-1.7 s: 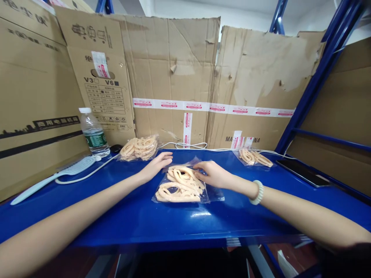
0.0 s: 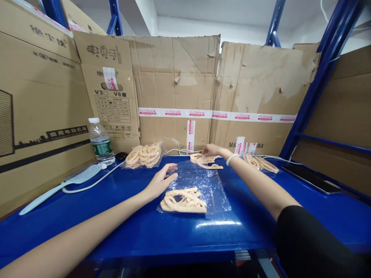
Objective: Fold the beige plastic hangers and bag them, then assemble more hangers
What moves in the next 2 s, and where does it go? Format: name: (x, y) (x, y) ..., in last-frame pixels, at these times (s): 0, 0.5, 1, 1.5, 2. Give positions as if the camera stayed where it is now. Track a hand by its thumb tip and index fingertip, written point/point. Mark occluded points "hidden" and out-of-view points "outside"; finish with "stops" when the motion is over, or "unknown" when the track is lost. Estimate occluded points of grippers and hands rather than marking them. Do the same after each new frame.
clear plastic bag: (194, 189) (191, 192) (192, 192) (190, 186) (188, 198)
bunch of folded beige hangers: (183, 201) (183, 201) (182, 203) (181, 198) (200, 147)
left hand: (178, 174)/(177, 166) (174, 172)/(174, 165) (175, 171)/(175, 173) (174, 170)/(175, 171) (168, 166)/(171, 167)
right hand: (199, 153)/(199, 152) (200, 183)/(201, 188) (186, 205)/(192, 196) (183, 204)/(191, 194) (207, 153)/(208, 153)

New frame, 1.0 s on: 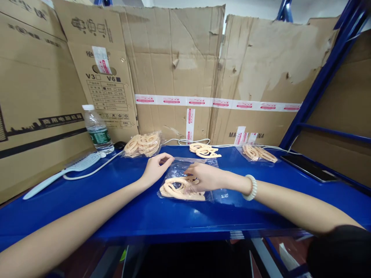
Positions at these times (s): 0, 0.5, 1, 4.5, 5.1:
clear plastic bag: (190, 179) (189, 174) (187, 184) (146, 134) (146, 134)
bunch of folded beige hangers: (181, 189) (179, 185) (199, 135) (206, 155) (205, 156)
left hand: (173, 159)/(174, 161) (173, 158)/(174, 159) (167, 154)/(170, 155) unknown
right hand: (185, 191)/(191, 182) (181, 190)/(189, 181) (206, 140)/(207, 141) (208, 149)/(208, 152) (214, 168)/(216, 158)

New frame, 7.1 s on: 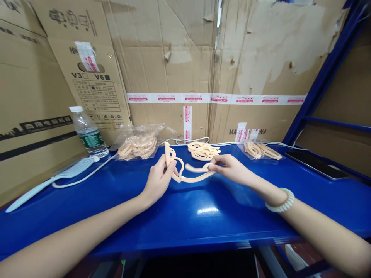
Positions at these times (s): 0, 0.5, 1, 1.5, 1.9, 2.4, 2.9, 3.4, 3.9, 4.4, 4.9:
beige folding hanger: (183, 171) (184, 184) (187, 187) (184, 196) (180, 185) (178, 176) (186, 176) (186, 170) (178, 166) (179, 164) (189, 169)
small beige hanger end piece: hidden hidden hidden (219, 187) (218, 179) (218, 172) (216, 169) hidden hidden hidden hidden
left hand: (176, 160)/(175, 166) (189, 170)/(193, 183) (199, 177)/(196, 184) (198, 182)/(193, 193) (197, 171)/(195, 182) (189, 161)/(192, 164) (182, 153)/(193, 159) (190, 159)/(190, 169) (177, 154)/(178, 162) (178, 159)/(181, 160) (192, 162)/(190, 166)
right hand: (206, 167)/(211, 172) (201, 173)/(211, 168) (201, 177)/(202, 176) (208, 182)/(205, 188) (216, 161)/(214, 166) (219, 174)/(214, 162) (196, 193)/(193, 194) (199, 176)/(203, 180) (203, 179)/(200, 182) (208, 184)/(206, 185) (204, 187)/(195, 185)

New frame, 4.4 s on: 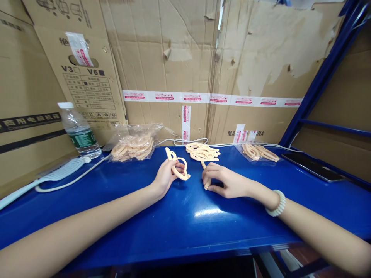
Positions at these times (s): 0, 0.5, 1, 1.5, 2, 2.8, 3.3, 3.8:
beige folding hanger: (178, 166) (189, 171) (190, 174) (189, 173) (190, 182) (177, 181) (186, 179) (197, 172)
curved beige hanger arm: (205, 176) (207, 179) (209, 183) stops
small beige hanger end piece: hidden hidden hidden hidden (211, 183) (218, 171) hidden hidden
left hand: (177, 161)/(179, 162) (192, 165)/(190, 168) (192, 169)/(196, 172) (189, 169)/(195, 162) (195, 181)/(189, 187) (185, 156)/(181, 166) (184, 162)/(184, 166) (193, 171)/(196, 161)
right hand: (208, 187)/(206, 189) (204, 191)/(195, 189) (205, 179)/(194, 167) (206, 168)/(202, 169) (201, 179)/(203, 189) (221, 175)/(217, 180) (202, 195)/(198, 187) (204, 183)/(203, 181)

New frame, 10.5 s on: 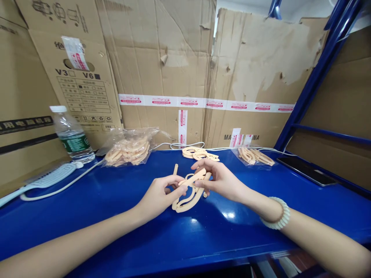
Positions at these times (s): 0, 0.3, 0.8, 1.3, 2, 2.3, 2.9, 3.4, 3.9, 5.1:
beige folding hanger: (190, 190) (183, 181) (182, 184) (179, 206) (169, 225) (166, 214) (179, 201) (183, 195) (180, 185) (179, 186)
small beige hanger end piece: hidden hidden hidden hidden (225, 219) (226, 154) (223, 174) stops
left hand: (188, 186)/(189, 185) (176, 170)/(176, 175) (175, 171)/(170, 183) (189, 190)/(187, 202) (190, 199)/(182, 217) (190, 193)/(192, 200) (181, 177)/(186, 178) (188, 186)/(190, 184) (183, 179)/(183, 188) (179, 179)/(181, 192)
right hand: (193, 183)/(192, 169) (200, 181)/(197, 172) (205, 165)/(209, 169) (196, 185)/(201, 180) (198, 203)/(199, 212) (217, 164)/(216, 168) (213, 169)/(208, 156) (191, 211)/(190, 211) (195, 197)/(197, 200) (212, 191)/(204, 195)

